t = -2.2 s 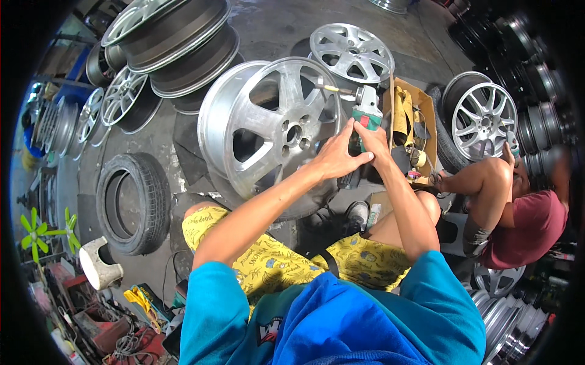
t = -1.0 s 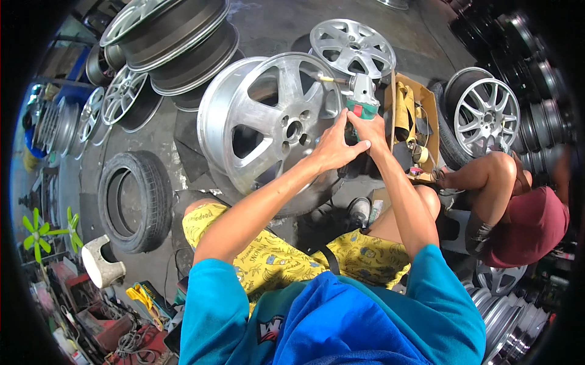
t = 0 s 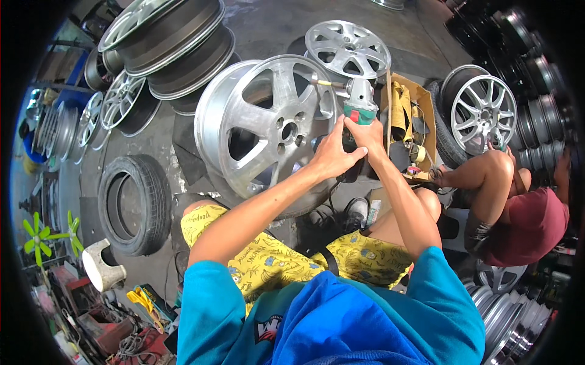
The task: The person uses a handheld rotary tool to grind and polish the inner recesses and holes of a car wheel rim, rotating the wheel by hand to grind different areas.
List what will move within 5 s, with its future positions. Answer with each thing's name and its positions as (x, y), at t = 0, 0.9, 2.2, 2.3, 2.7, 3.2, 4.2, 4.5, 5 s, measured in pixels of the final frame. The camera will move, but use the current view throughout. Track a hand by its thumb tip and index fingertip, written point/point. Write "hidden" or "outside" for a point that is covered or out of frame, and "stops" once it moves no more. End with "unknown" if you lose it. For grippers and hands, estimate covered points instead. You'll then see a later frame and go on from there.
green angle grinder with sanding bit: (359, 117) (359, 125) (379, 122) (377, 121) (367, 129) (354, 113) (351, 124) (352, 115) (350, 127)
left hand: (365, 152)/(338, 116) (366, 161)/(341, 124) (274, 194)/(271, 199) (269, 193)/(267, 197) (250, 187)/(236, 201) (299, 183)/(275, 192) (362, 127)/(344, 136) (361, 120)/(343, 125) (361, 132)/(341, 137)
right hand: (346, 120)/(353, 119) (346, 130)/(349, 130) (367, 114)/(371, 110) (365, 114)/(370, 110) (354, 127)/(361, 119) (341, 113)/(349, 106) (338, 126)/(347, 118) (337, 119)/(348, 110) (337, 130)/(348, 121)

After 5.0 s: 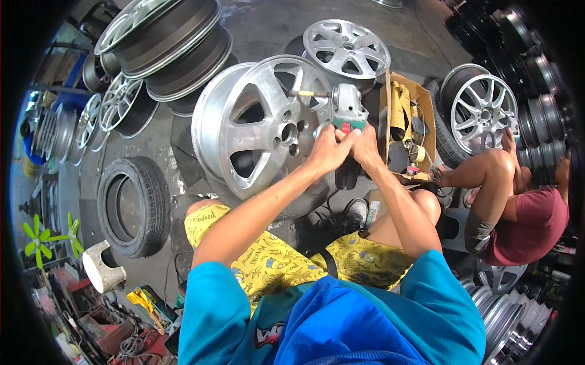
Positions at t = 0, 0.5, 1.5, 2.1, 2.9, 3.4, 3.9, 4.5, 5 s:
green angle grinder with sanding bit: (348, 128) (344, 135) (349, 126) (349, 126) (350, 113) stops
left hand: (359, 134)/(339, 138) (352, 139)/(334, 143) (358, 133)/(337, 135) (357, 132)/(333, 129) (358, 119)/(339, 125) (353, 110)/(337, 116) (356, 113)/(340, 116) (352, 114)/(337, 116) (358, 114)/(340, 116)
right hand: (334, 131)/(346, 122) (329, 137)/(339, 127) (334, 129)/(344, 122) (336, 129)/(338, 125) (336, 116)/(348, 109) (331, 108)/(344, 100) (333, 109)/(346, 103) (330, 111)/(344, 104) (337, 110)/(346, 105)

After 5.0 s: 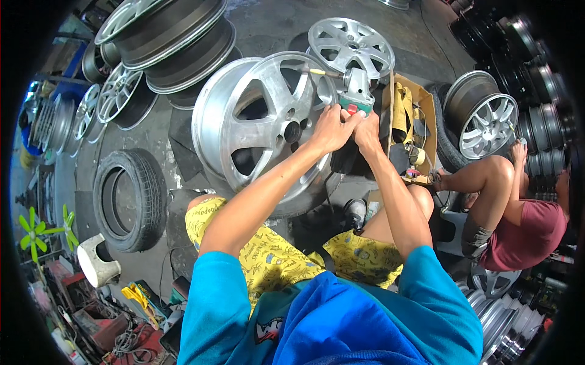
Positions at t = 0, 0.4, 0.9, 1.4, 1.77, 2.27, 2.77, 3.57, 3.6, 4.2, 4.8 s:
green angle grinder with sanding bit: (355, 109) (358, 110) (358, 116) (359, 110) (353, 132) (391, 126) (380, 124) (352, 116) (353, 114) (356, 117) (355, 110)
left hand: (362, 115)/(343, 116) (366, 115)/(345, 116) (367, 121)/(344, 121) (367, 119)/(345, 119) (361, 145)/(341, 138) (290, 206)/(287, 217) (274, 195)/(271, 198) (314, 162)/(288, 170) (321, 159)/(299, 165) (369, 130)/(342, 124) (362, 118)/(341, 122)
right hand: (340, 110)/(350, 104) (343, 110)/(351, 107) (345, 116)/(348, 118) (345, 112)/(350, 110) (341, 136)/(344, 131) (381, 119)/(381, 117) (368, 119)/(373, 114) (339, 116)/(346, 109) (340, 114)/(346, 107) (342, 122)/(346, 115) (339, 114)/(348, 108)

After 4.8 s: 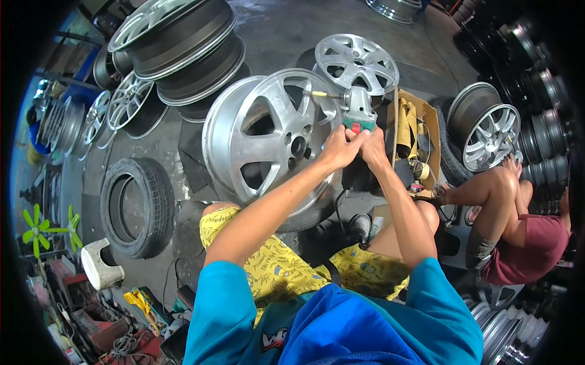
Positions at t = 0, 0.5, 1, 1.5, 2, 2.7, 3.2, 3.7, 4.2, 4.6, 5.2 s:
green angle grinder with sanding bit: (359, 128) (356, 125) (358, 133) (358, 132) (354, 132) (366, 144) (352, 125) (354, 122) (356, 121) (352, 120) (354, 125)
left hand: (366, 135)/(346, 139) (364, 131)/(346, 138) (365, 140)/(345, 143) (365, 139)/(348, 146) (361, 138)/(345, 144) (375, 152)/(353, 154) (359, 131)/(342, 133) (357, 127)/(341, 133) (360, 125)/(344, 129) (357, 125)/(338, 128) (359, 129)/(343, 135)
right hand: (345, 132)/(353, 126) (342, 130)/(353, 124) (344, 139)/(352, 131) (345, 138)/(353, 131) (341, 136)/(353, 131) (351, 148)/(359, 141) (339, 128)/(350, 124) (340, 124)/(350, 121) (341, 121)/(354, 117) (337, 121)/(349, 117) (340, 126)/(352, 122)

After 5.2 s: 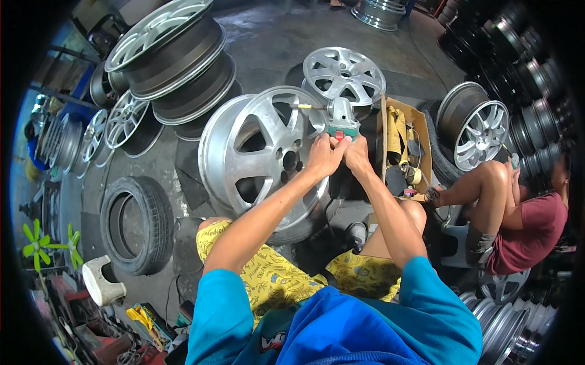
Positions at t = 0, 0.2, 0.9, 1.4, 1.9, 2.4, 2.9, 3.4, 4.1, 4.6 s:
green angle grinder with sanding bit: (343, 136) (343, 135) (346, 138) (350, 144) (345, 134) (346, 132) (344, 136) (347, 144) (345, 157) (374, 150)
left hand: (348, 140)/(332, 147) (348, 139)/(332, 146) (353, 141)/(335, 146) (356, 148)/(334, 150) (352, 141)/(335, 145) (349, 137)/(336, 147) (348, 140)/(335, 149) (354, 150)/(336, 154) (354, 160)/(331, 157) (328, 215)/(316, 213)
right hand: (329, 138)/(341, 133) (329, 138)/(340, 133) (333, 139)/(341, 136) (338, 145)/(340, 146) (334, 140)/(343, 136) (334, 137)/(343, 134) (333, 140)/(346, 133) (335, 149)/(345, 143) (337, 155)/(334, 158) (365, 146)/(362, 145)

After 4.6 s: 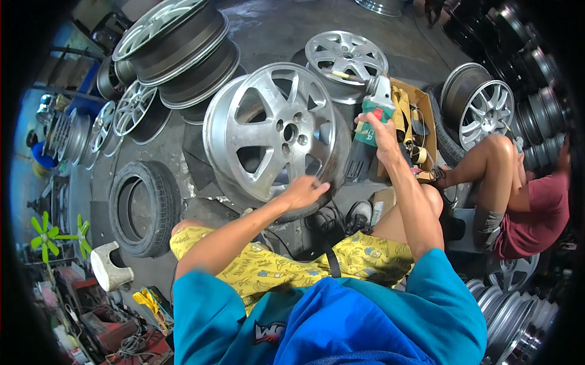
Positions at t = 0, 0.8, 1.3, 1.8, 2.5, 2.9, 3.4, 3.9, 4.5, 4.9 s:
green angle grinder with sanding bit: (373, 121) (376, 114) (358, 117) (389, 121) (399, 135) (364, 120) (343, 106) (343, 104) (346, 117) (346, 113)
left hand: (330, 188)/(319, 188) (266, 187)/(264, 196) (234, 163)/(220, 174) (265, 62)/(256, 68) (264, 84)/(257, 83) (266, 75)/(257, 78) (353, 120)/(336, 114) (358, 109)/(337, 127) (359, 120)/(341, 141) (360, 117)/(343, 138)
right hand: (364, 117)/(361, 117) (363, 109)/(365, 106) (346, 119)/(353, 111) (374, 118)/(382, 111) (384, 136)/(391, 123) (350, 122)/(357, 112) (329, 112)/(344, 97) (330, 110)/(345, 97) (334, 122)/(347, 107) (334, 119)/(347, 106)

